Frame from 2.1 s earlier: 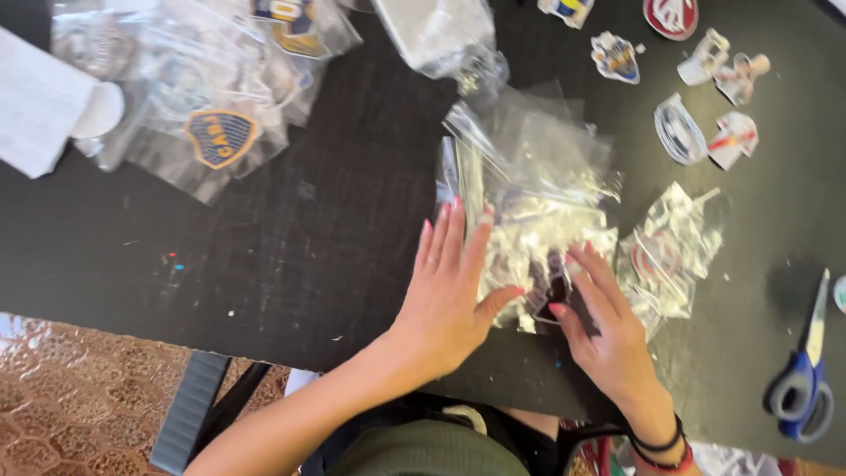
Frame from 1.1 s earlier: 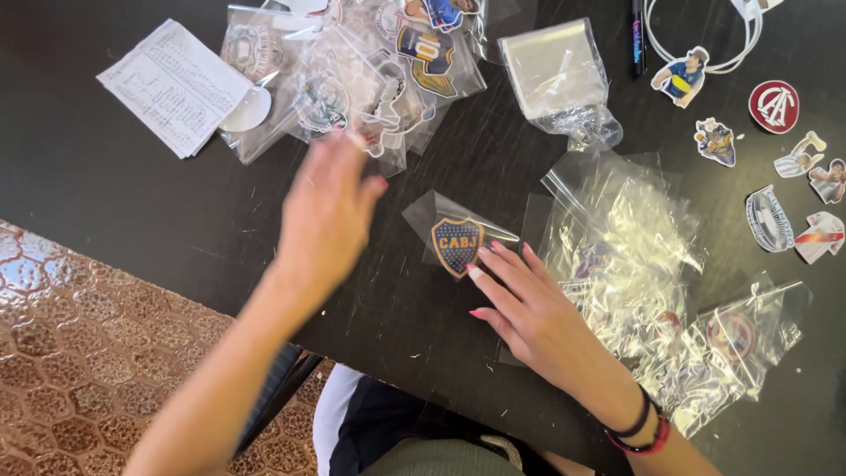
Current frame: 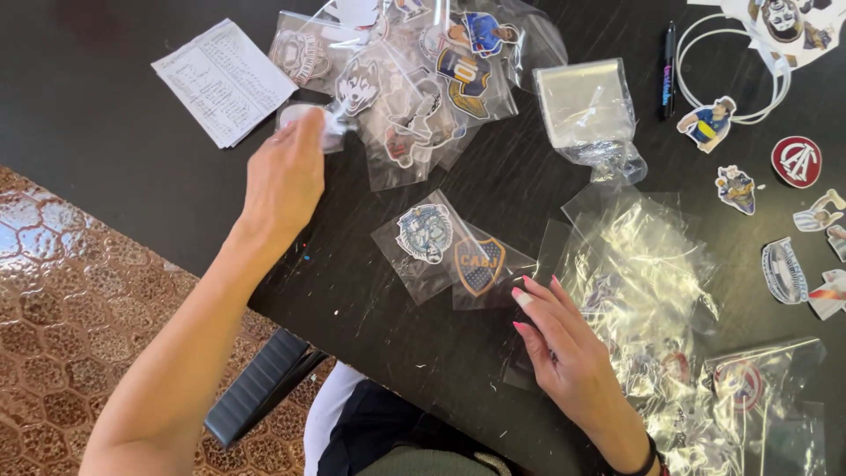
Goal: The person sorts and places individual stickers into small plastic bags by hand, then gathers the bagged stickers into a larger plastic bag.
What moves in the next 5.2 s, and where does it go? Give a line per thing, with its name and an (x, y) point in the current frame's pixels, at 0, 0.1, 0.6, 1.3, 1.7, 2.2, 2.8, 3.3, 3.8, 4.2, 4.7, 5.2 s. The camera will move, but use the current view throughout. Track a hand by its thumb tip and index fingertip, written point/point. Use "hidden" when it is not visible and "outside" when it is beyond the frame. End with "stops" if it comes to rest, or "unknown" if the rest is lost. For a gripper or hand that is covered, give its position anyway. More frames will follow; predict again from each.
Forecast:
bagged oval BOEDO sticker: (304, 122) (307, 111) (497, 329) (462, 321) (382, 303) stops
bagged husky sticker: (357, 87) (357, 87) (357, 87) (357, 87) (357, 87) (390, 42) (319, 40) (403, 82) (419, 103) (455, 71) (454, 110) (454, 110)
small bag with blue and gold sticker: hidden hidden hidden hidden hidden hidden (317, 69) (393, 120) (382, 127) (406, 109) (318, 117) (474, 291)
left hand: (320, 145)/(319, 129) (312, 123)/(318, 123) (514, 250)/(512, 282) (476, 233)/(481, 250) (419, 191)/(388, 130) (454, 126)/(430, 63) (285, 8)/(289, 7) (349, 40)/(340, 47) (393, 73)/(379, 66) (362, 47)/(383, 73) (277, 65)/(298, 47) (465, 220)/(463, 209)
right hand: (522, 326)/(519, 301) (528, 322)/(523, 298) (531, 317)/(546, 266) (515, 335)/(520, 293) (548, 314)/(536, 291) (572, 299)/(560, 280) (442, 139)/(435, 125) (404, 93)/(413, 88) (415, 129)/(395, 127) (442, 79)/(449, 80) (588, 76)/(606, 76) (738, 204)/(748, 135)

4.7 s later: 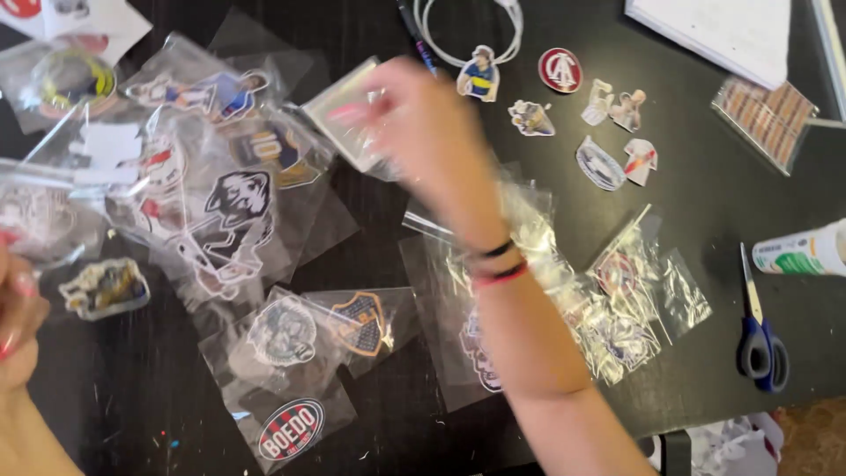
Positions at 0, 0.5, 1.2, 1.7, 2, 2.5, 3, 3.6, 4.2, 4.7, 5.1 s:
small bag with blue and gold sticker: (103, 287) (367, 401) (439, 409) (477, 429) (461, 390) (457, 409) (451, 409) (455, 409) (474, 434) outside (137, 465)
blue and gold die-cut sticker: (531, 118) (533, 123) (531, 132) (479, 354) (487, 336) (519, 309) (562, 291) (516, 311) (477, 363) (421, 421) hidden
left hand: outside/(17, 233) (307, 330)/(297, 321) (412, 315)/(422, 315) (457, 344)/(441, 286) (451, 339)/(427, 313) (461, 351)/(438, 343) (463, 353)/(438, 335) (460, 363)/(445, 339) (461, 395)/(454, 359) outside/(369, 401) (123, 380)/(91, 366)
right hand: (339, 121)/(361, 103) (540, 140)/(513, 80) (520, 151)/(519, 132) (482, 362)/(480, 351) (507, 348)/(502, 345) (551, 326)/(544, 311) (586, 297)/(582, 272) (546, 316)/(539, 303) (479, 409)/(474, 395) (442, 468)/(438, 449) (420, 384)/(403, 326)

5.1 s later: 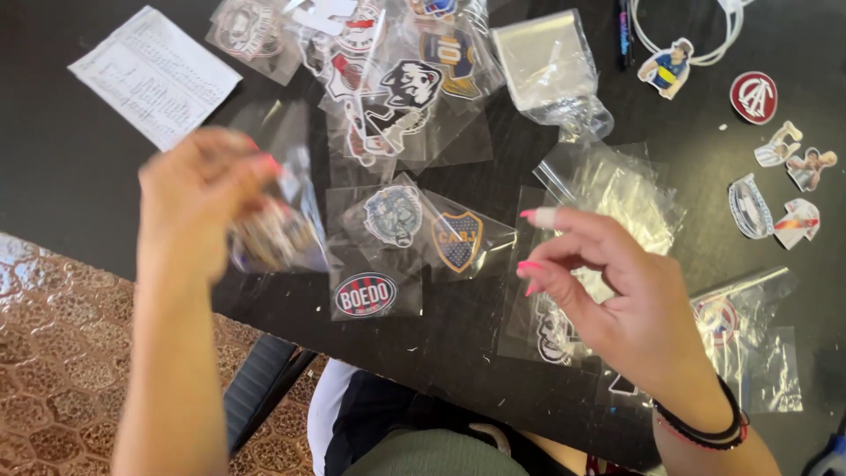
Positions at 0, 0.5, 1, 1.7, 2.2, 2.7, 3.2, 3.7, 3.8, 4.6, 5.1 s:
bagged husky sticker: (411, 83) (420, 88) (296, 76) hidden hidden (202, 99) stops
small bag with blue and gold sticker: (274, 231) (183, 180) stops
bagged number 10 jersey sticker: (447, 52) (447, 52) (447, 52) (453, 34) (466, 33) (419, 46) (439, 74) stops
bagged white-kit footballer sticker: outside outside outside outside outside outside outside outside outside outside (438, 68)
bagged red Slipknot sticker: hidden hidden outside outside outside (339, 23) (369, 33) (379, 63) stops
bagged black rifle sticker: hidden hidden hidden hidden hidden (246, 20) (269, 13) (275, 23) (272, 22) (282, 19) (281, 22)
left hand: (277, 172)/(258, 151) (431, 119)/(424, 53) (322, 46)/(274, 4) (336, 47)/(297, 5) (289, 93)/outside (383, 98)/(368, 61) (288, 37)/outside (291, 43)/outside (295, 37)/outside (296, 36)/outside (291, 39)/outside
right hand: (531, 276)/(538, 220) (485, 188)/(477, 169) (417, 92)/(416, 59) (498, 64)/(478, 32) (525, 29)/outside (502, 51)/(469, 16) (330, 70)/(303, 35) outside outside outside (450, 29)/outside

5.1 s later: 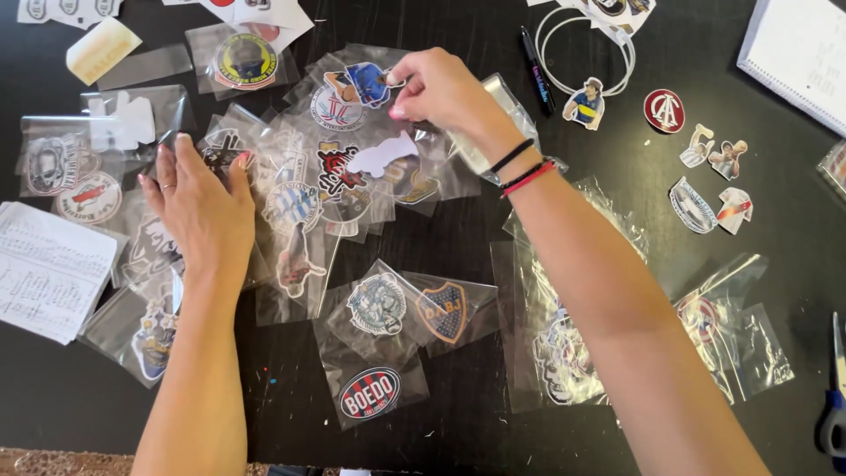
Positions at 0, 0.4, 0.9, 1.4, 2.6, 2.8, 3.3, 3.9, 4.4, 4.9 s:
bagged white-kit footballer sticker: (383, 156) (368, 177) (373, 131) (344, 197) (316, 248) (316, 248) (316, 248) hidden hidden hidden
bagged blue-shirt footballer sticker: (364, 83) (364, 83) (364, 83) (364, 83) (360, 78) (413, 57) (347, 51) stops
bagged red Slipknot sticker: (340, 168) (340, 168) (340, 168) hidden hidden hidden hidden (331, 165) (317, 164) (348, 190)
bagged black rifle sticker: (223, 152) (226, 152) (226, 152) (226, 152) (222, 149) (229, 149) (218, 159) (274, 92) stops
left hand: (237, 165)/(186, 139) (223, 154)/(190, 133) (352, 203)/(315, 146) (302, 169)/(304, 169) (328, 187)/(265, 138) (335, 195)/(287, 140) (299, 179)/(267, 138) (185, 193)/(128, 159) (282, 214)/(265, 154) (318, 212)/(312, 170)
right hand: (386, 123)/(388, 91) (391, 177)/(386, 141) (375, 149)/(380, 128) (363, 183)/(374, 183) (339, 131)/(340, 83) (371, 96)/(391, 64) (279, 107)/(269, 78) (321, 169)/(300, 133) (373, 231)/(346, 199) (376, 231)/(352, 187)

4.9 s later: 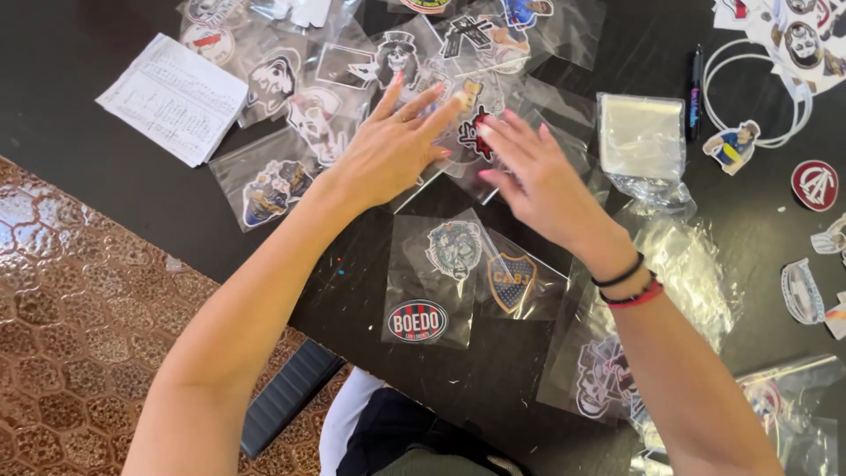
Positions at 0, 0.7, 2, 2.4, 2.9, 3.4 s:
bagged red Slipknot sticker: (478, 132) (503, 161) (518, 206) stops
bagged yellow BOCA sticker: (469, 95) (361, 43) stops
bagged round black band sticker: hidden (460, 154) (460, 154) (460, 154) (460, 154) (585, 93)
bagged top-hat skull sticker: (390, 59) (361, 48) hidden hidden hidden hidden
left hand: (441, 143)/(453, 102) (429, 109)/(410, 44) (449, 143)/(459, 92) (423, 166)/(440, 121) (429, 158)/(435, 102) (402, 88)/(403, 69)
right hand: (486, 179)/(483, 130) (531, 159)/(525, 131) (497, 149)/(496, 119) (483, 154)/(502, 110) (498, 131)/(498, 86) (636, 31)/(675, 10)

